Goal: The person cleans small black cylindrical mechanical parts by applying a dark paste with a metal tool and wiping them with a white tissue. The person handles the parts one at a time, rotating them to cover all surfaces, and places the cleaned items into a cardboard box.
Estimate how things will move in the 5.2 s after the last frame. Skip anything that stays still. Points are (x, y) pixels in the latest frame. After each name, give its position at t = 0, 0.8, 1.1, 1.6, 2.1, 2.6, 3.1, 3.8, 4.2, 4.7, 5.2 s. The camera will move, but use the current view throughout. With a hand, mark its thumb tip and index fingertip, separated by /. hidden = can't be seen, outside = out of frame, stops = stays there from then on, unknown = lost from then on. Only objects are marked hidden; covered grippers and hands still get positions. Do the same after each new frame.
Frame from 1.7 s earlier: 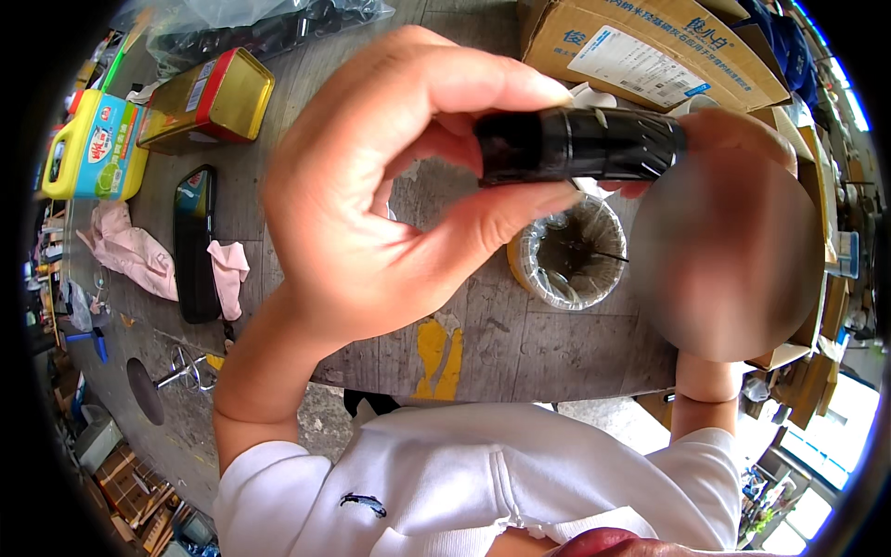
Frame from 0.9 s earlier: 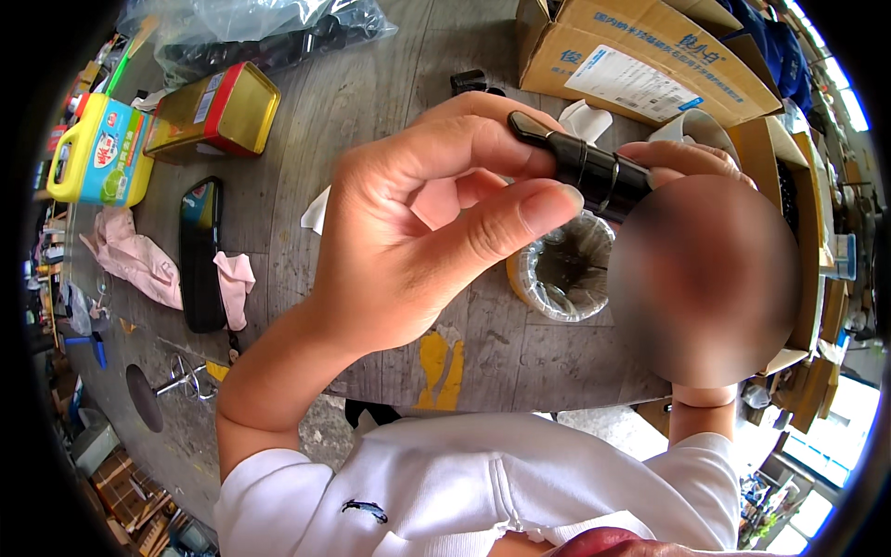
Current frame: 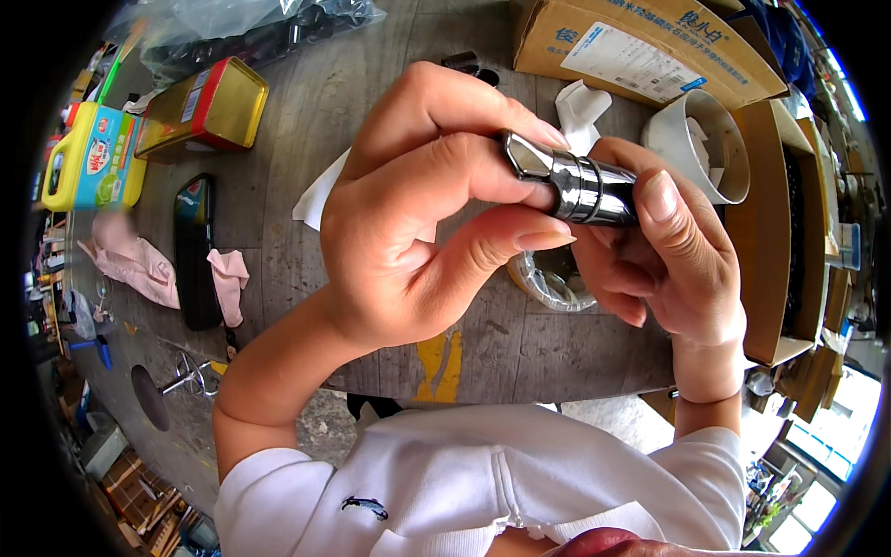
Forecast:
black cylindrical part: (578, 185) (574, 158) (560, 138) (556, 201) (517, 157) (512, 184) (512, 183) (522, 180) (519, 188) stops
left hand: (555, 243)/(512, 198) (526, 177)/(522, 163) (600, 264)/(548, 25) (582, 279)/(588, 100) (556, 250)/(511, 43) (540, 256)/(534, 100) (538, 243)/(544, 109) (545, 246)/(548, 99) (541, 246)/(549, 116) (538, 240)/(550, 122) (536, 238)/(549, 123)
right hand: (668, 158)/(568, 195) (556, 217)/(618, 143) (611, 143)/(548, 189) (541, 285)/(569, 249) (738, 124)/(734, 114) (686, 148)/(685, 123) (707, 134)/(718, 133) (727, 134)/(735, 123) (682, 151)/(675, 136) (682, 144)/(666, 128) (713, 122)/(710, 120)

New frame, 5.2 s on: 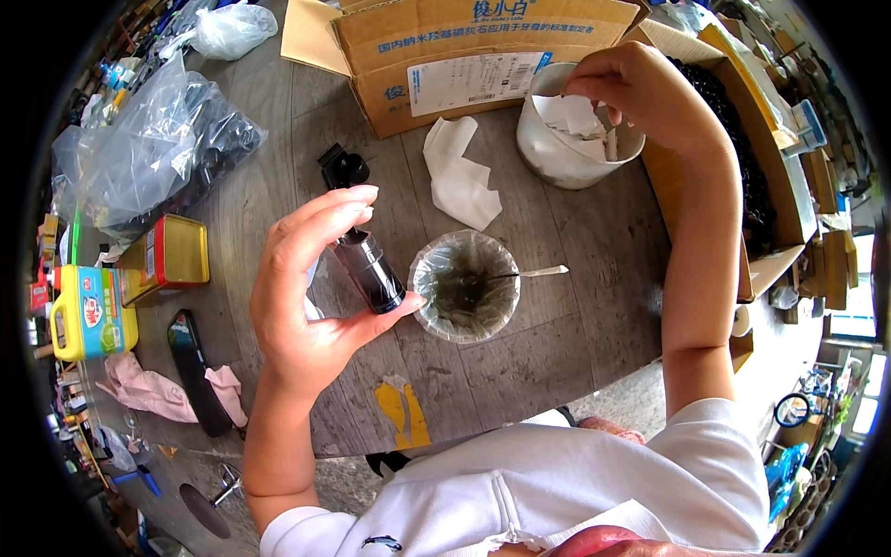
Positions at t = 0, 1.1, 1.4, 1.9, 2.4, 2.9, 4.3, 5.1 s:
black cylindrical part: (368, 267) (381, 270) (384, 270) (385, 270) (384, 270) (386, 270) (341, 312) (376, 288)
small white paper piece: hidden hidden hidden (588, 100) (582, 105) (583, 108) (414, 270) (429, 256)
left hand: (416, 292)/(358, 210) (416, 293)/(370, 211) (414, 295)/(376, 213) (418, 293)/(381, 216) (413, 292)/(381, 213) (421, 293)/(382, 214) (414, 444)/(313, 188) (453, 383)/(330, 169)
right hand: (581, 89)/(579, 87) (568, 130)/(557, 129) (566, 132)/(552, 127) (575, 108)/(572, 105) (585, 106)/(584, 94) (586, 90)/(588, 84) (418, 267)/(436, 227) (428, 263)/(451, 235)

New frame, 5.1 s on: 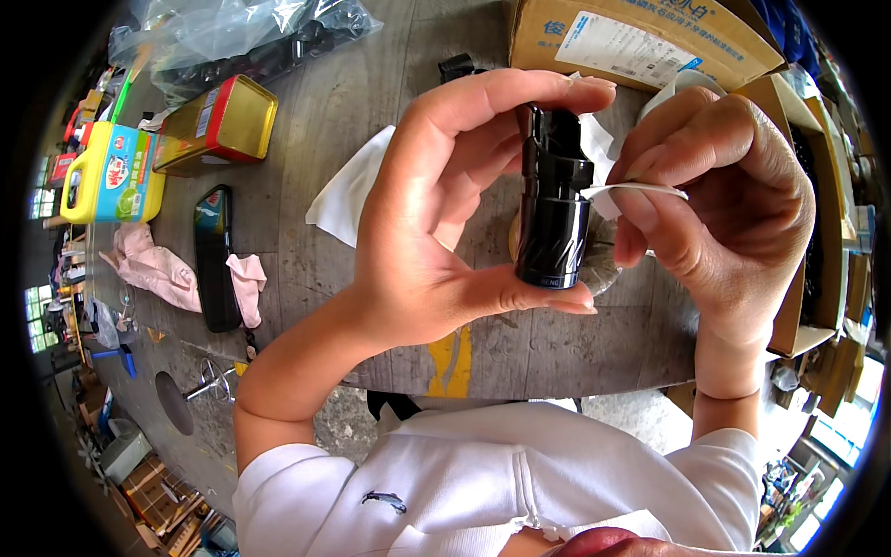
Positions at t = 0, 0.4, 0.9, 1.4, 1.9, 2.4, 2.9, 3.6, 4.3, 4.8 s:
black cylindrical part: (554, 199) (553, 188) (541, 193) (538, 200) (542, 207) (576, 232) (508, 180) (551, 224) (570, 247) (525, 202)
small white paper piece: (624, 188) (604, 181) (580, 186) (572, 185) (562, 188) (735, 167) (690, 186) (685, 172) (665, 150) (628, 228)
left hand: (585, 336)/(542, 53) (567, 276)/(541, 60) (533, 249)/(530, 95) (524, 247)/(556, 114) (519, 247)/(555, 122) (551, 360)/(593, 104) (387, 267)/(519, 61) (519, 342)/(573, 144) (530, 314)/(547, 198) (500, 367)/(503, 120)
right hand: (623, 195)/(653, 177) (614, 190)/(637, 170) (598, 200)/(616, 173) (591, 200)/(607, 172) (587, 189)/(602, 171) (772, 151)/(732, 136) (732, 172)/(687, 155) (721, 126)/(677, 124) (700, 104)/(667, 115) (639, 226)/(675, 186)

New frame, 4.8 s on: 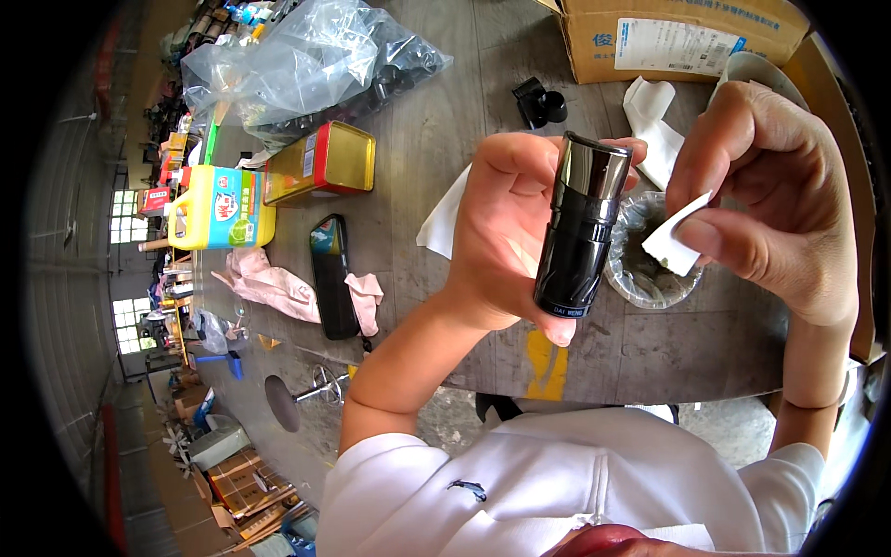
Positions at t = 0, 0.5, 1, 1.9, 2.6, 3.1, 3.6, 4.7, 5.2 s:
black cylindrical part: (581, 226) (579, 239) (589, 239) (615, 246) (590, 219) (608, 238) (538, 132) (594, 462) (580, 453)
small white paper piece: (674, 240) (648, 246) (651, 254) (662, 252) (693, 198) (770, 266) (766, 460) hidden hidden
left hand: (563, 365)/(558, 153) (540, 353)/(583, 163) (547, 363)/(587, 167) (597, 361)/(579, 186) (595, 336)/(554, 157) (586, 348)/(595, 154) (508, 182)/(563, 107) (559, 504)/(586, 439) (554, 494)/(563, 430)
right hand: (682, 237)/(715, 193) (663, 253)/(698, 224) (667, 265)/(704, 236) (695, 263)/(717, 230) (700, 203)/(713, 175) (804, 253)/(793, 214) (771, 464)/(770, 460) (565, 503)/(656, 409) (547, 498)/(601, 407)

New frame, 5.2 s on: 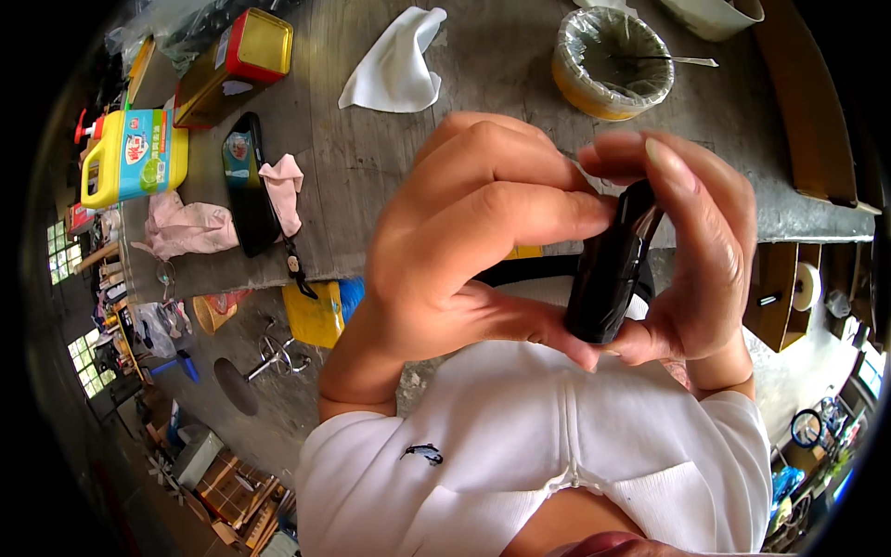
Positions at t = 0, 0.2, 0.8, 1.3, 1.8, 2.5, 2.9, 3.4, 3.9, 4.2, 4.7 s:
black cylindrical part: (613, 265) (595, 265) (568, 277) (527, 228) (433, 213) (345, 190) (322, 198) (344, 197) (385, 164) (382, 208) (395, 204)
white wiping cloth: (395, 65) (395, 65) (395, 65) (395, 65) (395, 65) (395, 65) (402, 89) (355, 176) (382, 204) (428, 153) (398, 171)
left hand: (577, 366)/(581, 220) (571, 368)/(559, 227) (586, 353)/(541, 244) (495, 361)/(524, 199) (384, 284)/(487, 135) (394, 236)/(317, 132) (379, 242)/(274, 130) (375, 238)/(308, 122) (397, 235)/(350, 130) (429, 280)/(356, 133) (412, 195)/(373, 111)
right hand: (575, 367)/(635, 142) (569, 367)/(621, 155) (541, 344)/(550, 210) (619, 249)/(554, 156) (452, 183)/(483, 162) (376, 46)/(383, 20) (429, 90)/(435, 75) (391, 222)/(364, 157) (407, 242)/(369, 201) (455, 187)/(442, 150) (375, 213)/(408, 157)

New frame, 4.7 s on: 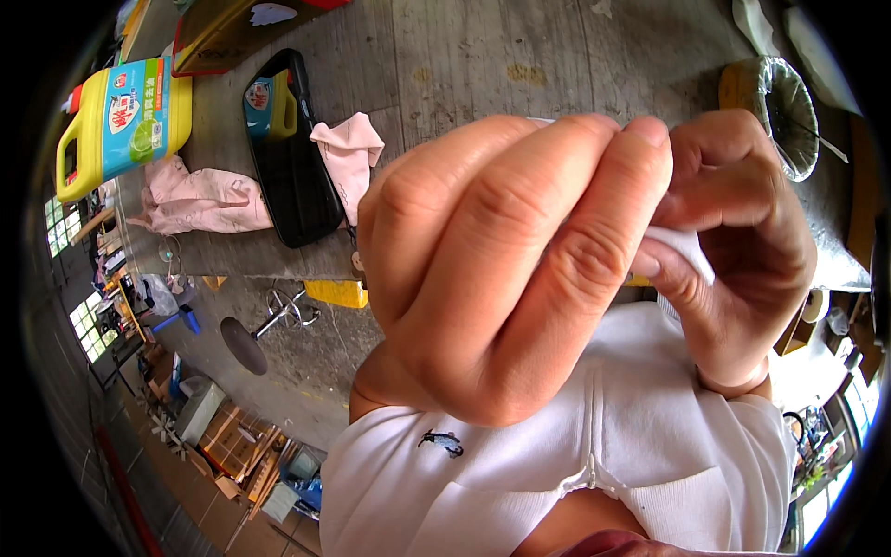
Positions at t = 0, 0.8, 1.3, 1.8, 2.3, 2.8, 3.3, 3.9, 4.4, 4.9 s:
black cylindrical part: (607, 254) (625, 245) (608, 262) (559, 212) hidden hidden hidden hidden hidden hidden
white wiping cloth: (678, 251) (666, 244) (673, 195) (622, 141) (681, 110) (609, 115) (588, 128) (602, 137) (584, 118) (584, 118)
black smartphone: (291, 148) (291, 148) (291, 148) (291, 148) (291, 148) (291, 148) (291, 148) (291, 148) (291, 148) (280, 126)
left hand: (582, 216)/(644, 128) (636, 310)/(633, 142) (581, 378)/(627, 124) (529, 423)/(571, 43) (711, 280)/(742, 199) (625, 107)/(610, 78) (611, 75)/(609, 64) (617, 84)/(630, 72) (467, 66)/(433, 30) (316, 106)/(229, 113)
right hand: (613, 285)/(670, 217) (688, 240)/(683, 169) (672, 146)/(686, 135) (654, 191)/(639, 145) (712, 312)/(758, 253) unknown

